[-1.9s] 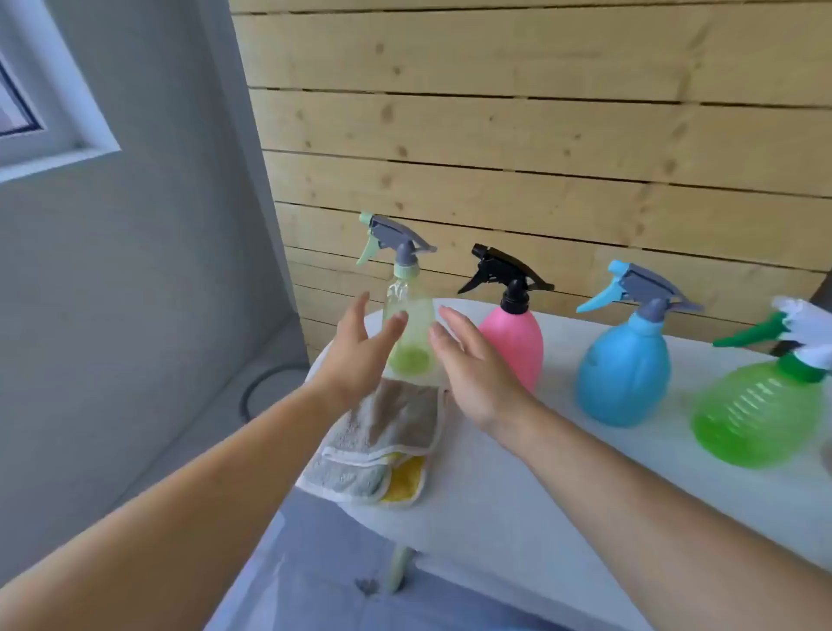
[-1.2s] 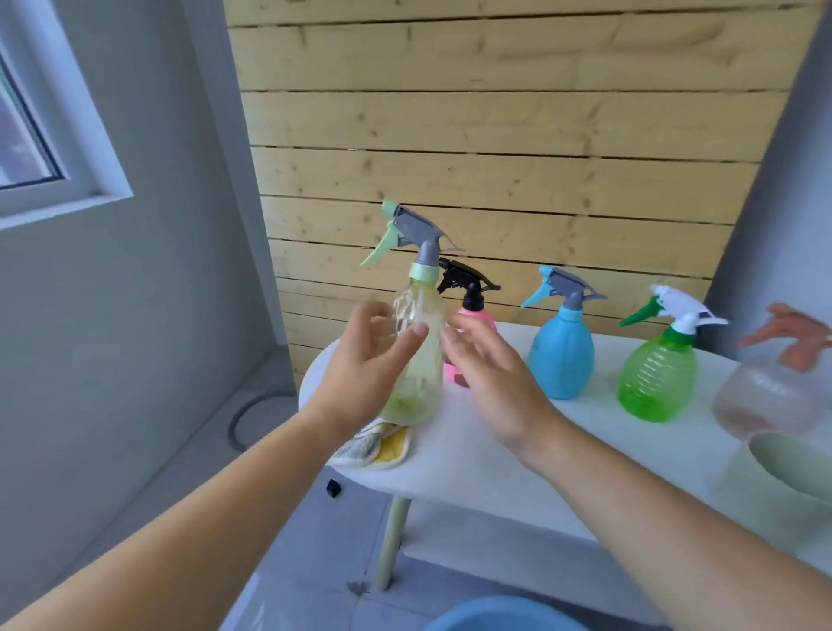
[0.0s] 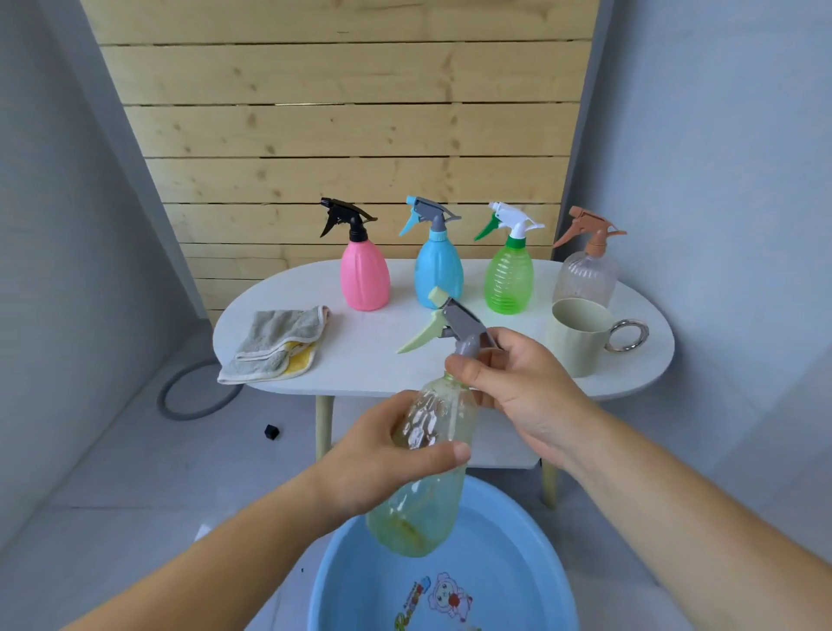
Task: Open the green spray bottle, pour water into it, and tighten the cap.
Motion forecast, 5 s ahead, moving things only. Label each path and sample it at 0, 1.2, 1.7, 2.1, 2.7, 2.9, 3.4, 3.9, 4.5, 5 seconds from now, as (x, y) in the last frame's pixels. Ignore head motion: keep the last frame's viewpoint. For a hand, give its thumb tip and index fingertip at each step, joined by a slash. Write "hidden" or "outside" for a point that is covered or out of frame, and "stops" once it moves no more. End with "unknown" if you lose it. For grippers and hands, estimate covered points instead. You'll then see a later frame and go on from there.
translucent pale green bottle: (424, 471) (389, 475) (358, 468) (385, 458) (434, 458) (453, 460) (440, 484) (381, 559) (387, 605) (384, 607)
gray and pale green spray head: (459, 328) (524, 277) (479, 316) (458, 333) (450, 335) stops
cream mug with metal ring handle: (578, 337) (578, 337) (578, 337) (578, 337) (578, 337) (577, 337) (546, 357) (466, 514) (447, 537) (445, 542)
left hand: (465, 450)/(451, 421) (413, 454)/(405, 436) (380, 440)/(362, 430) (406, 432)/(388, 421) (455, 435)/(435, 408) (480, 437)/(459, 415) (465, 475)/(454, 440) (406, 551)/(394, 510) (403, 609)/(391, 580) (400, 608)/(389, 580)
right hand: (444, 362)/(450, 345) (510, 299)/(509, 285) (454, 321)/(461, 321) (442, 337)/(455, 347) (599, 286)/(592, 308) (629, 322)/(614, 338) (597, 358)/(599, 372) (493, 502)/(494, 527) (471, 561)/(480, 576) (471, 569)/(475, 579)

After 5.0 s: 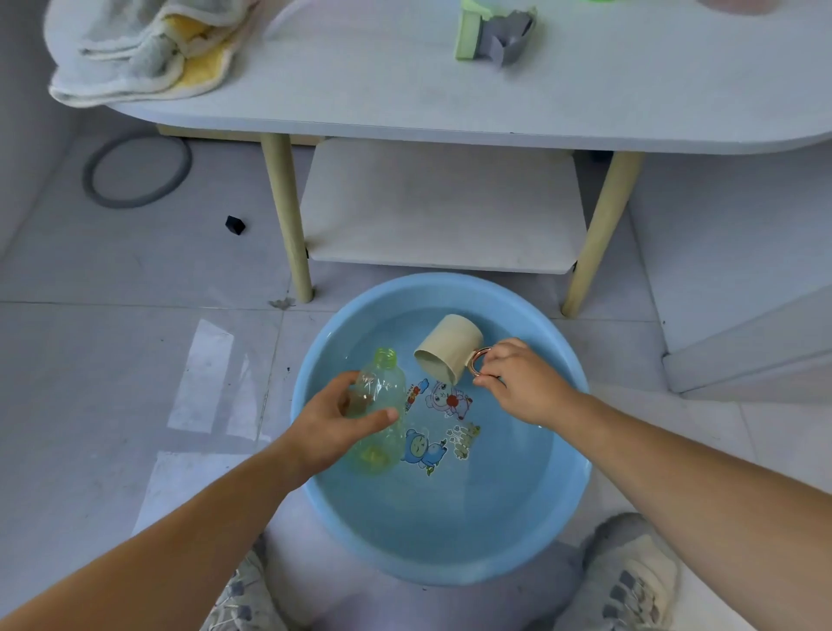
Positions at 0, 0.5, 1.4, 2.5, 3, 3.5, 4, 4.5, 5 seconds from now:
translucent pale green bottle: (377, 411) (380, 408) (346, 308) (393, 306) (395, 302) (397, 300) (394, 298) (398, 301) (400, 303)
left hand: (394, 416)/(382, 387) (404, 416)/(388, 382) (406, 341)/(389, 230) (455, 356)/(418, 231) (452, 345)/(425, 243) (451, 337)/(425, 232) (449, 339)/(421, 233) (452, 338)/(425, 239) (457, 341)/(428, 241)
right hand: (477, 377)/(480, 385) (477, 357)/(476, 379) (786, 32)/(758, 158) (808, 24)/(723, 115) outside/(759, 95) outside/(749, 106) outside/(743, 102) outside/(725, 102) outside/(725, 105)

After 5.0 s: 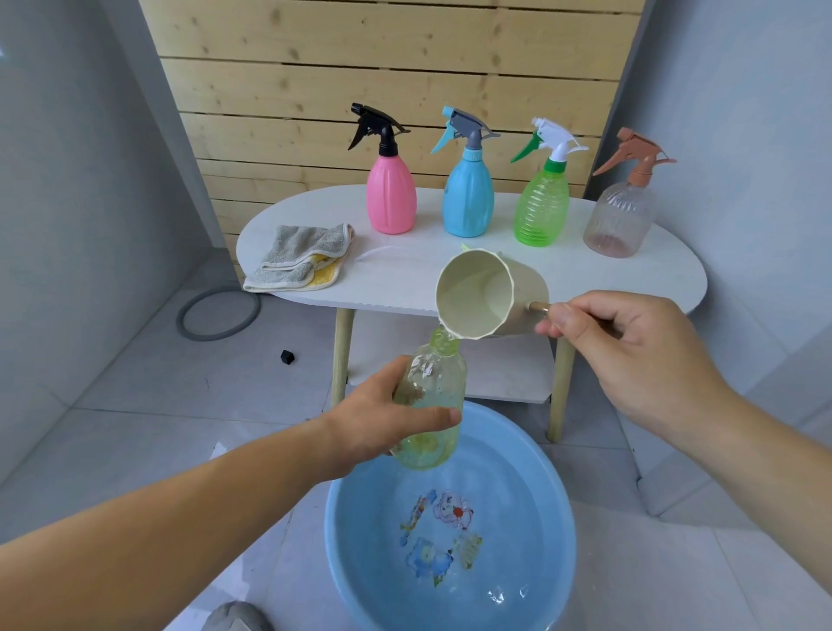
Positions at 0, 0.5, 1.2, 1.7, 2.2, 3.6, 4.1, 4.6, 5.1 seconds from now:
translucent pale green bottle: (432, 399) (431, 399) (433, 400) (431, 401) (432, 402) (428, 407) (395, 415) (406, 435) (408, 433)
cream mug with metal ring handle: (491, 294) (493, 294) (492, 293) (492, 287) (494, 284) (472, 284) (461, 433) (458, 456) (456, 451)
left hand: (460, 415)/(445, 371) (461, 415)/(444, 369) (461, 416)/(445, 370) (462, 417)/(445, 372) (462, 417)/(443, 371) (460, 420)/(442, 375) (420, 430)/(409, 392) (427, 453)/(415, 418) (428, 449)/(417, 414)
right hand: (554, 310)/(540, 331) (554, 312)/(541, 331) (552, 313)/(538, 326) (554, 309)/(536, 320) (550, 311)/(537, 316) (527, 331)/(523, 338) (492, 428)/(492, 458) (463, 469)/(488, 492) (463, 484)/(486, 489)

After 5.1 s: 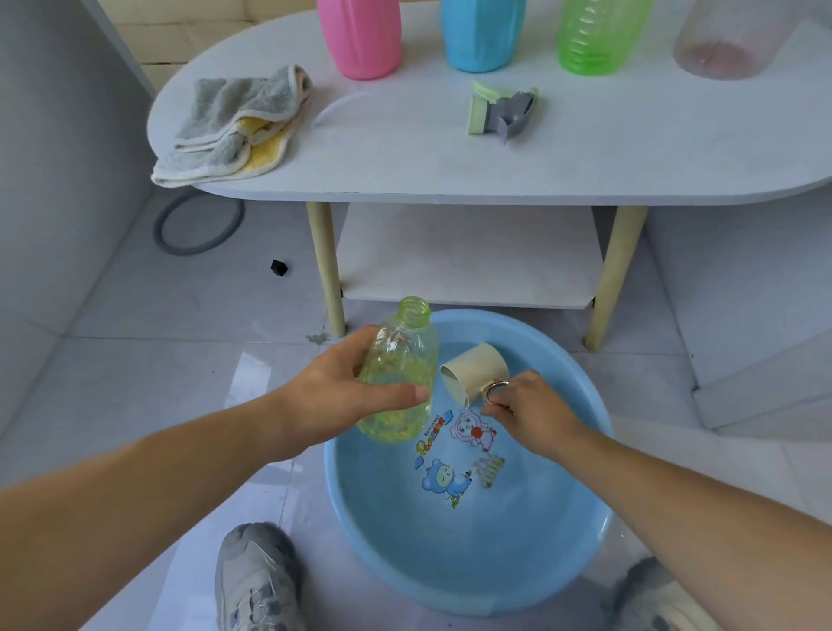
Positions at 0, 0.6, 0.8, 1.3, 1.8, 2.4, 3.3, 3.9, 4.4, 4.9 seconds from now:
translucent pale green bottle: (400, 372) (391, 360) (380, 344) (384, 341) (393, 353) (401, 350) (403, 361) stops
cream mug with metal ring handle: (473, 373) (464, 392) (470, 362) (504, 232) (484, 138) (497, 159) (505, 140) (505, 135) (506, 130) (507, 140)
left hand: (425, 398)/(415, 343) (421, 388)/(410, 331) (409, 372)/(403, 307) (430, 386)/(410, 288) (433, 395)/(417, 294) (439, 387)/(423, 296) (438, 398)/(424, 305) (441, 401)/(426, 309) stops
right hand: (482, 410)/(510, 418) (490, 390)/(498, 421) (511, 359)/(509, 382) (641, 230)/(618, 281) (818, 82)/(644, 211) (713, 171)/(633, 242) (683, 172)/(646, 226) (723, 170)/(641, 224) (690, 181)/(654, 217) (684, 195)/(644, 241)

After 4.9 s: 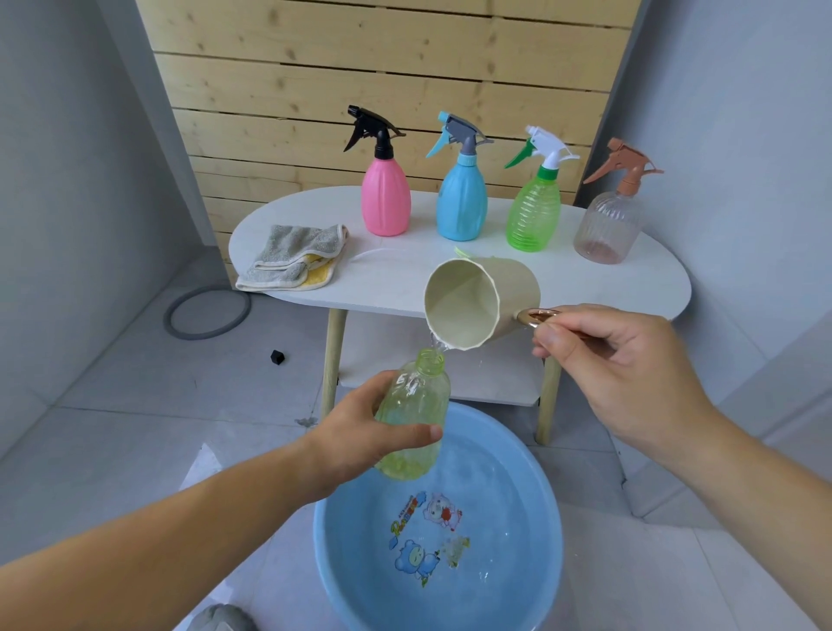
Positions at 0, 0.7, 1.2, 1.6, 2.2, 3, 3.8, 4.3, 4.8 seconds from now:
translucent pale green bottle: (415, 415) (413, 416) (413, 418) (413, 418) (413, 420) (405, 427) (400, 435) (385, 413) (389, 404)
cream mug with metal ring handle: (481, 302) (480, 302) (480, 300) (479, 298) (472, 295) (460, 426) (456, 464) (441, 428) (474, 318)
left hand: (440, 433)/(427, 384) (440, 435)/(426, 387) (440, 435)/(426, 388) (441, 436)/(425, 389) (440, 435)/(425, 387) (433, 453)/(422, 410) (419, 456)/(409, 423) (407, 432)/(399, 394) (414, 423)/(399, 379)
right hand: (544, 328)/(533, 344) (543, 332)/(530, 344) (540, 333)/(528, 347) (537, 335)/(525, 342) (529, 345)/(529, 355) (486, 417)/(482, 438) (465, 480)/(487, 498) (467, 425)/(470, 448) (537, 327)/(531, 351)

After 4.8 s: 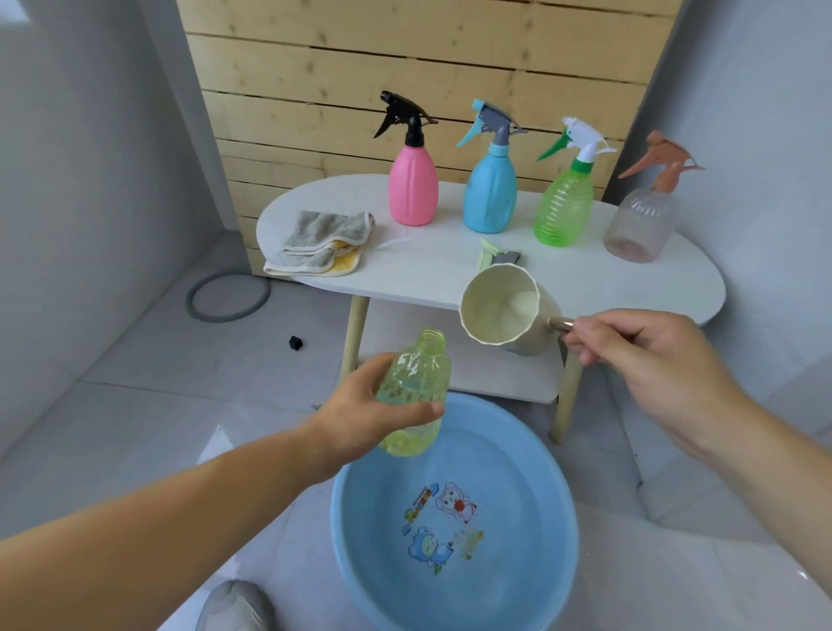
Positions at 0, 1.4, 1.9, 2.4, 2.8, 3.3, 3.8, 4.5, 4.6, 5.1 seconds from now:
translucent pale green bottle: (416, 393) (433, 409) (435, 411) (433, 412) (434, 409) (444, 392) (501, 353) (544, 338) (542, 338) (509, 329)
cream mug with metal ring handle: (508, 310) (514, 307) (518, 303) (518, 299) (518, 287) (550, 289) (652, 239) (673, 246) (676, 239) (676, 239)
left hand: (442, 413)/(425, 369) (460, 426)/(440, 383) (460, 428)/(442, 386) (460, 427)/(442, 385) (460, 425)/(443, 384) (469, 415)/(452, 372) (532, 372)/(511, 329) (571, 354)/(554, 324) (571, 355)/(554, 323) (537, 343)/(522, 312)
right hand: (575, 322)/(567, 345) (562, 340)/(550, 343) (565, 340)/(554, 344) (565, 342)/(558, 352) (562, 341)/(559, 348) (595, 300)/(571, 322) (668, 250)/(660, 269) (682, 249)/(676, 260) (685, 244)/(678, 254) (561, 211)/(561, 224)

